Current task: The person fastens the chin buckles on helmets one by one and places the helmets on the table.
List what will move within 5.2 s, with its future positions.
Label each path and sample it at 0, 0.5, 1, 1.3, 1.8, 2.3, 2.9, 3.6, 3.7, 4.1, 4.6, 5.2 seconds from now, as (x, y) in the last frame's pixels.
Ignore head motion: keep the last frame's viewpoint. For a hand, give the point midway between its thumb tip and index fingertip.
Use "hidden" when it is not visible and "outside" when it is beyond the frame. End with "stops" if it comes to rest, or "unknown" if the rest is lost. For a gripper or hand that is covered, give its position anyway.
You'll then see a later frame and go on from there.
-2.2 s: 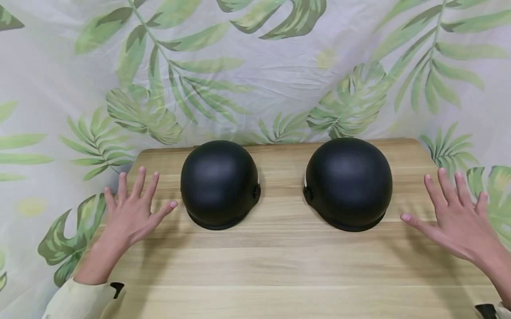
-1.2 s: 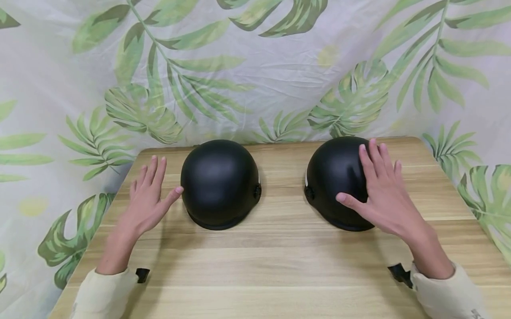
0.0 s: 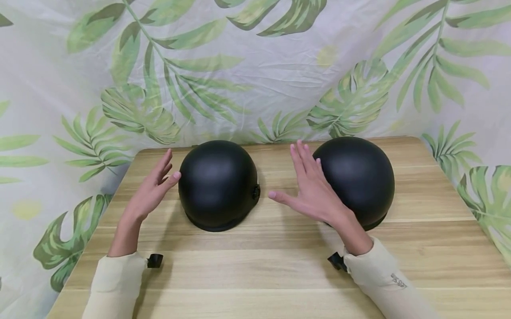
black helmet: (219, 185) (219, 185) (219, 185) (219, 185) (219, 186) (219, 185) (217, 182) (211, 179) (211, 178) stops
left hand: (168, 161) (169, 163) (171, 166) (174, 169) (175, 170) (176, 169) (176, 164) (171, 163) (172, 162) (176, 160) (177, 158) (178, 156)
right hand: (271, 168) (248, 166) (235, 164) (232, 169) (232, 170) (232, 171) (232, 170) (234, 168) (234, 166) stops

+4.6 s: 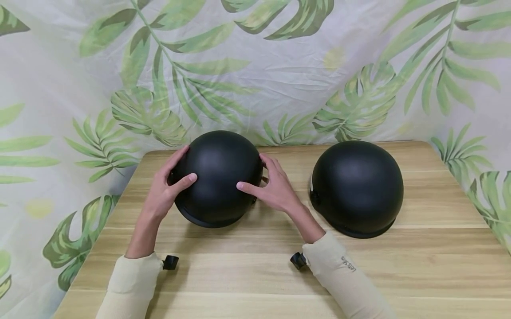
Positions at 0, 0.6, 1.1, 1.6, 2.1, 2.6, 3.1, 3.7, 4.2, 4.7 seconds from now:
black helmet: (217, 178) (217, 176) (218, 174) (222, 172) (224, 172) (224, 170) (229, 172) (234, 171) (237, 171) (239, 174)
left hand: (184, 160) (184, 158) (185, 149) (183, 148) (183, 148) (196, 151) (205, 158) (211, 160) (216, 163) (205, 160)
right hand: (240, 167) (240, 165) (243, 165) (243, 163) (243, 164) (236, 167) (238, 165) (243, 161) (246, 158) (254, 152)

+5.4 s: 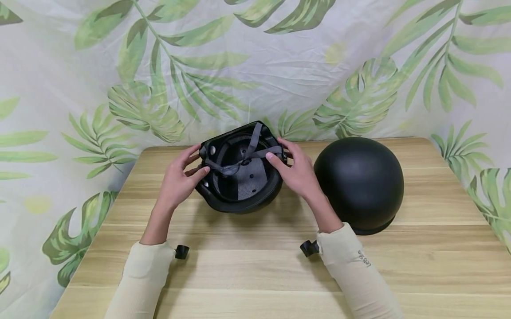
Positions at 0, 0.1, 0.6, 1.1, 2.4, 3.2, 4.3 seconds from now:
left hand: (197, 156) (196, 156) (199, 157) (196, 155) (182, 153) (178, 165) (183, 173)
right hand: (263, 146) (264, 148) (269, 155) (267, 159) (247, 150) (225, 159) (223, 167)

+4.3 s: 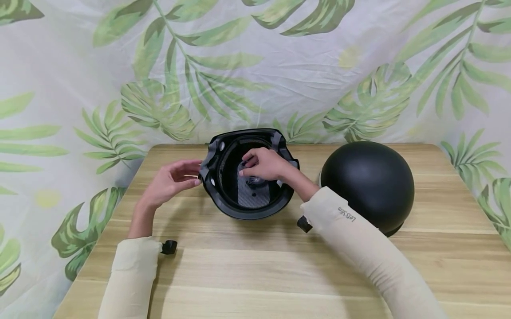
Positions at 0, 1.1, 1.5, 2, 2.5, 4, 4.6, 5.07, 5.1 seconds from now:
left hand: (193, 171) (187, 167) (186, 163) (184, 158) (184, 154) (207, 144) (217, 147) stops
right hand: (233, 167) (233, 172) (229, 173) (228, 170) (231, 162) (240, 161) stops

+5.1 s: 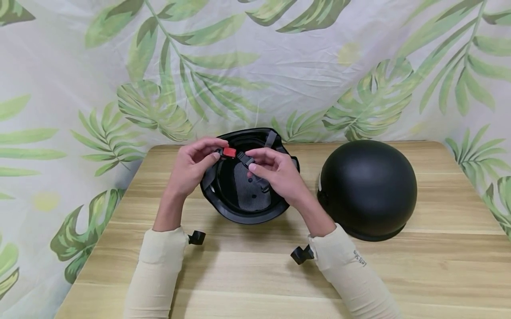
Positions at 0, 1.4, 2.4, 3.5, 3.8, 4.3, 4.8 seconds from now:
left hand: (215, 150) (224, 161) (221, 159) (225, 161) (226, 161) (229, 163) (230, 163)

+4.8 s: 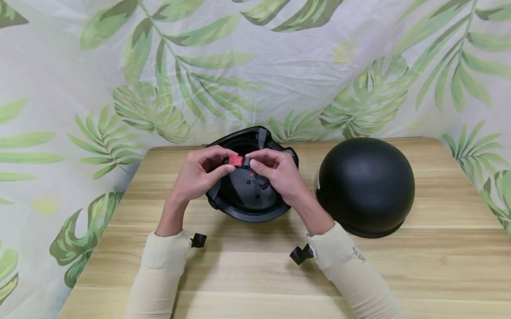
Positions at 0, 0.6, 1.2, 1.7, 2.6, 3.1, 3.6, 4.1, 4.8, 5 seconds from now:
black helmet: (250, 175) (247, 175) (247, 173) (247, 174) (247, 176) (246, 176) (245, 178) (238, 176) stops
left hand: (227, 163) (228, 163) (228, 166) (229, 170) (211, 156) (202, 151) (199, 158) (197, 159) stops
right hand: (240, 161) (240, 159) (240, 163) (239, 168) (266, 149) (267, 158) (269, 160) (264, 163) stops

